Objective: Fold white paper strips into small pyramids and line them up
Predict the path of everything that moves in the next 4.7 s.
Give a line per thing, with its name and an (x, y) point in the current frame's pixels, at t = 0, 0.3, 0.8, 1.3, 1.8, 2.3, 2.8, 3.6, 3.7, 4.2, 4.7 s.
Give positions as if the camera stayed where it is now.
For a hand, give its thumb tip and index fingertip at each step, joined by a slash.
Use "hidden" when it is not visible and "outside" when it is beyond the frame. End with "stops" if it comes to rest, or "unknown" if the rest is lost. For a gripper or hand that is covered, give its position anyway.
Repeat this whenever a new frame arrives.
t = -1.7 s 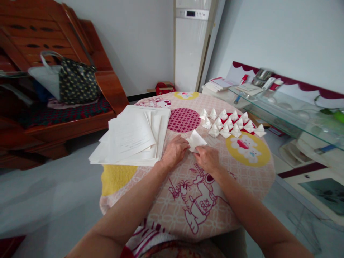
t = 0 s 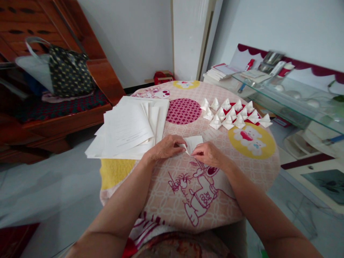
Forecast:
left hand: (185, 149)/(186, 150) (186, 148)/(187, 151) (185, 146)/(186, 148) (186, 144)/(186, 143) stops

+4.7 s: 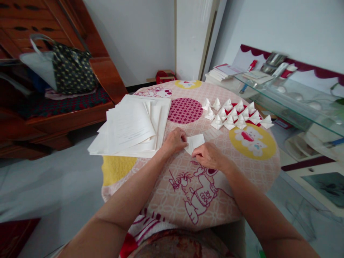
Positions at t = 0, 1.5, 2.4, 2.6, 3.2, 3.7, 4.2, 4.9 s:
left hand: (185, 143)/(185, 144) (173, 142)/(184, 137) (185, 151)/(191, 151) (185, 151)/(190, 150) (189, 151)/(192, 154) (187, 154)/(193, 160) (187, 154)/(194, 155) (187, 155)/(195, 154)
right hand: (196, 155)/(193, 160) (190, 153)/(189, 152) (198, 155)/(192, 154) (198, 153)/(191, 153) (203, 149)/(200, 152) (197, 143)/(196, 147) stops

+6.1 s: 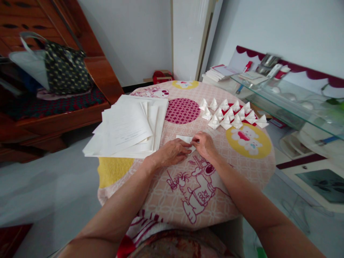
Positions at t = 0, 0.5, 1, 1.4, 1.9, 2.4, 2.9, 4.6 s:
right hand: (192, 142)/(193, 145) (193, 147)/(191, 139) (199, 146)/(194, 136) (204, 140)/(199, 134) (196, 145)/(193, 135) (198, 144)/(194, 135) (196, 143)/(192, 138) (203, 139)/(200, 137)

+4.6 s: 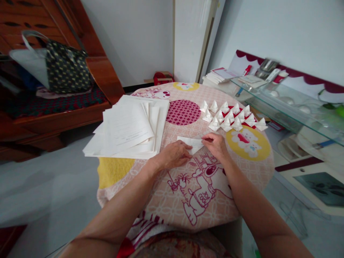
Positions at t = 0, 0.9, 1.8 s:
right hand: (204, 141)/(200, 139) (200, 142)/(198, 140) (198, 143)/(194, 146)

